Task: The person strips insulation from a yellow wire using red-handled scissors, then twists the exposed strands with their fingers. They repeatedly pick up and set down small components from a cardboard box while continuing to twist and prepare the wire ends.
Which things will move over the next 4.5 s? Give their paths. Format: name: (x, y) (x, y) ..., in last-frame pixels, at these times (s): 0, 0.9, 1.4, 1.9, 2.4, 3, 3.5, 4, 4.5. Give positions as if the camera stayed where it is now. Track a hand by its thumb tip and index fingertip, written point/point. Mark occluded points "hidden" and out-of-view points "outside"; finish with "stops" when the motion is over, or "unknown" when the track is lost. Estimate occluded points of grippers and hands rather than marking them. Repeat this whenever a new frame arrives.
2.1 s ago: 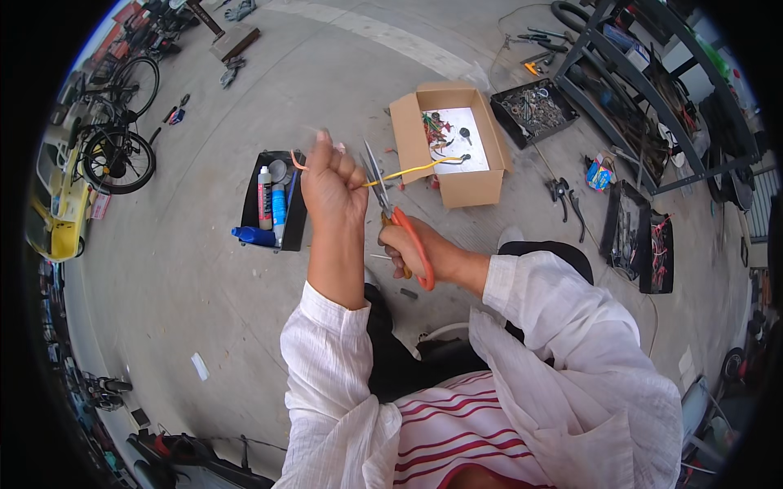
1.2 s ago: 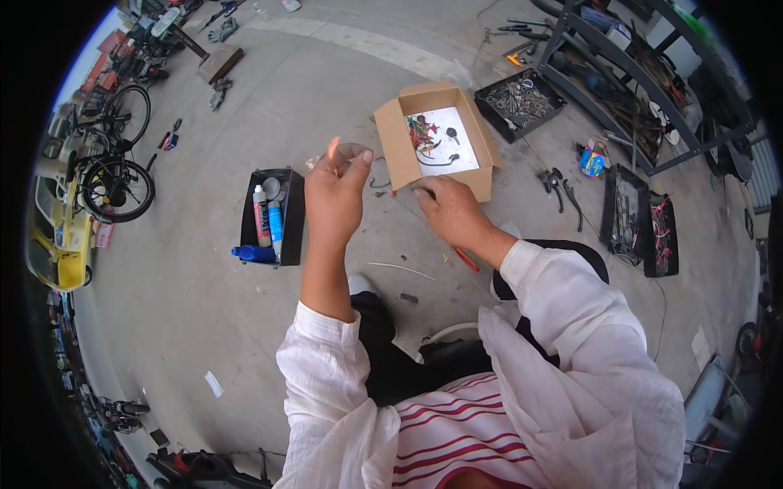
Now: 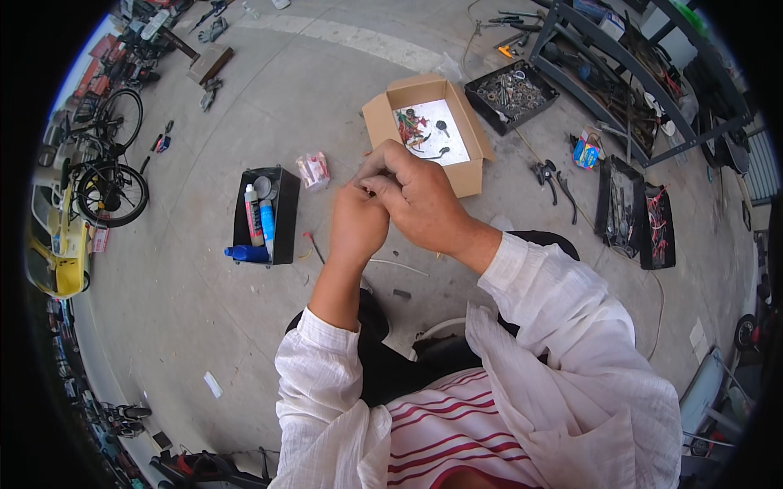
yellow wire with stripped copper end: hidden (340, 191) (338, 192) (349, 193) (373, 219) (335, 194) (342, 191) (287, 189) (340, 188)
left hand: (391, 185)/(396, 172) (367, 181)/(374, 188) (365, 179)/(365, 183) (373, 185)/(373, 183) (390, 215)/(387, 209) (358, 181)/(363, 186) (369, 183)/(367, 189) (304, 167)/(310, 161) (356, 177)/(370, 171)
right hand: (371, 183)/(374, 176) (392, 145)/(387, 147) (369, 169)/(371, 162) (370, 185)/(365, 176) (385, 209)/(385, 201) (389, 190)/(392, 188) (387, 187)/(386, 183) (396, 170)/(393, 168) (381, 188)/(377, 183)

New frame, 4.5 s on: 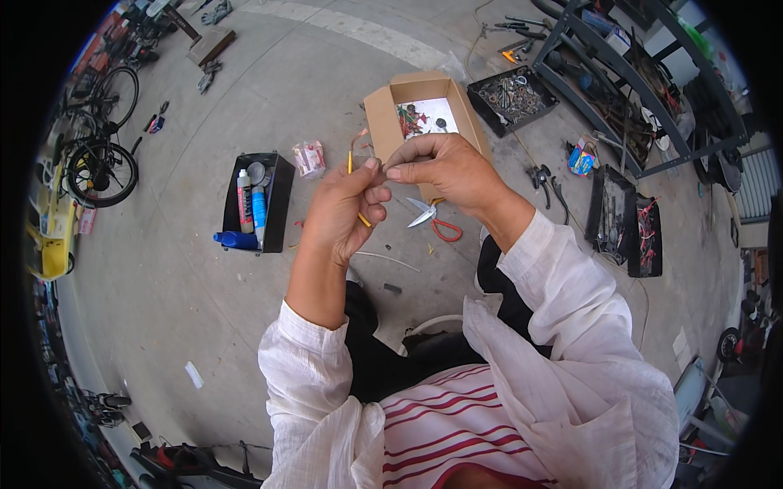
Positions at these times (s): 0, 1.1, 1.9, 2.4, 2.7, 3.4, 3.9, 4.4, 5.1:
yellow wire with stripped copper end: (351, 171) (378, 175) (393, 192) (337, 167) (364, 174) (366, 164) (385, 156) (403, 165) (365, 169)
left hand: (369, 161)/(382, 157) (396, 174)/(385, 177) (414, 190)/(417, 184) (359, 155)/(361, 161) (383, 155)/(382, 158) (393, 167)/(386, 168) (404, 170)/(396, 164) (423, 179)/(416, 181) (382, 157)/(384, 158)
right hand: (394, 174)/(389, 169) (411, 141)/(414, 119) (409, 174)/(407, 171) (441, 138)/(444, 134) (402, 160)/(403, 152) (405, 143)/(408, 123) (412, 144)/(409, 129) (425, 133)/(426, 131) (402, 157)/(404, 149)

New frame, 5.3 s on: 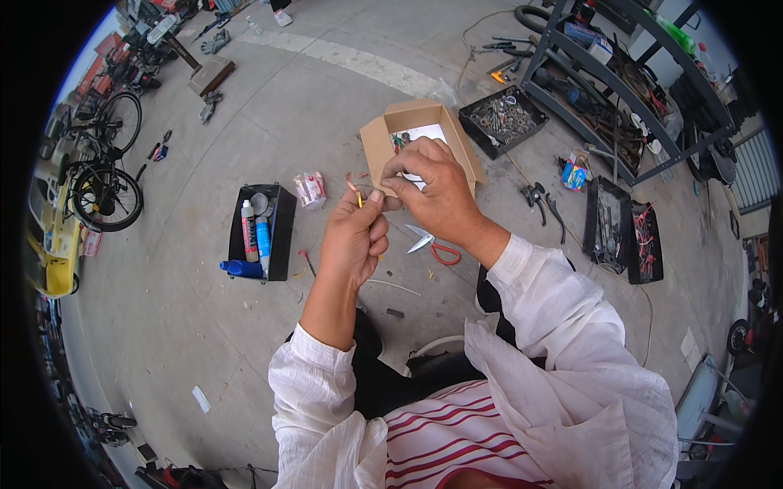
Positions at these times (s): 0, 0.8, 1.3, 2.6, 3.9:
yellow wire with stripped copper end: (360, 202) (377, 200) (379, 210) (366, 201) (379, 202)
left hand: (378, 191)/(379, 191) (394, 203)/(392, 205) (391, 203)/(392, 199) (379, 195)/(373, 199) (387, 201)/(377, 195)
right hand: (393, 183)/(394, 176) (398, 187)/(397, 178) (463, 116)/(464, 113) (395, 193)/(384, 170) (385, 196)/(385, 190)

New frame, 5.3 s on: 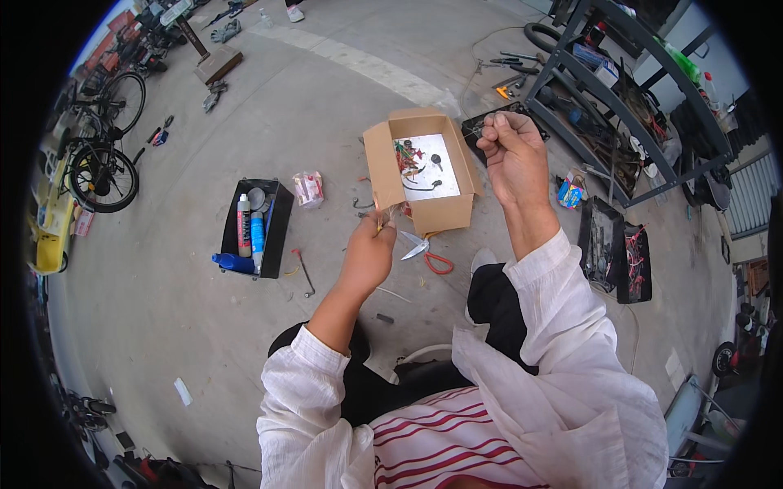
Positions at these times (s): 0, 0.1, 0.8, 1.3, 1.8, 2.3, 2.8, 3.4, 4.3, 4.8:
yellow wire with stripped copper end: (380, 224) (361, 213) (361, 205) (372, 206) (380, 208) (368, 221) (365, 207) (378, 211) (329, 201) (356, 200)
left hand: (388, 220)/(386, 224) (377, 207)/(376, 214) (385, 191)/(387, 195) (394, 203)/(395, 194) (399, 204)/(399, 193) (388, 217)/(388, 216) (387, 196)/(387, 200) (395, 210)/(394, 202) (347, 193)/(352, 195) (369, 194)/(376, 190)
right hand: (490, 119)/(489, 121) (479, 124)/(478, 125) (397, 184)/(392, 180) (394, 187)/(399, 173) (394, 194)/(392, 189) (499, 111)/(499, 109) (396, 192)/(397, 187) (381, 198)/(387, 188) (447, 135)/(453, 134) (376, 193)/(379, 187)

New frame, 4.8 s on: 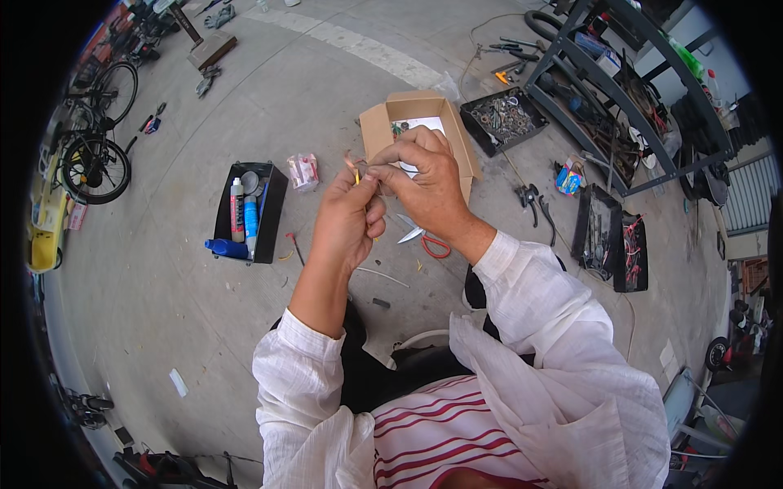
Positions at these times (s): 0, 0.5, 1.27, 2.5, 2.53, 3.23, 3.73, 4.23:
yellow wire with stripped copper end: (357, 178) (360, 184) (358, 217) (385, 190) (387, 189) (354, 182) (361, 177) (380, 184)
left hand: (371, 171)/(378, 168) (380, 174)/(382, 172) (370, 180)/(377, 174) (402, 196)/(404, 190) (405, 197)/(407, 192) (369, 167)/(375, 161) (384, 176)/(387, 169) (395, 184)/(388, 181)
right hand: (379, 170)/(382, 165) (382, 164)/(387, 161) (392, 179)/(389, 172) (390, 172)/(396, 166) (392, 170)/(399, 165) (387, 170)/(391, 163) (388, 159)/(391, 156) (396, 149)/(391, 153)

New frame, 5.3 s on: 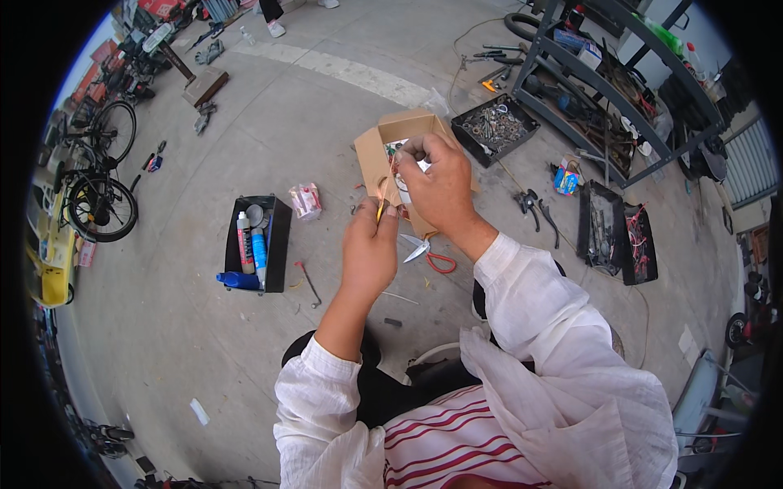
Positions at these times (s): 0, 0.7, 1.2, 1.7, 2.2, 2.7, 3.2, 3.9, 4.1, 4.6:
yellow wire with stripped copper end: (379, 209) (349, 205) (347, 207) (364, 202) (377, 210) (362, 219) (352, 203) (360, 202) (366, 204) (370, 207)
left hand: (393, 211)/(388, 214) (365, 195)/(369, 190) (368, 196)/(368, 196) (373, 204)/(364, 197) (384, 211)/(376, 208) (368, 217)/(363, 219) (366, 189)/(375, 187) (375, 198)/(369, 199) (376, 200)/(369, 198) (380, 202)/(372, 192)
right hand: (405, 158)/(410, 155) (385, 190)/(385, 183) (385, 186)/(387, 179) (380, 181)/(381, 183) (387, 194)/(391, 186) (467, 109)/(471, 107) (383, 191)/(384, 182) (388, 168)/(393, 167) (386, 171)/(389, 172) (375, 193)/(369, 187)

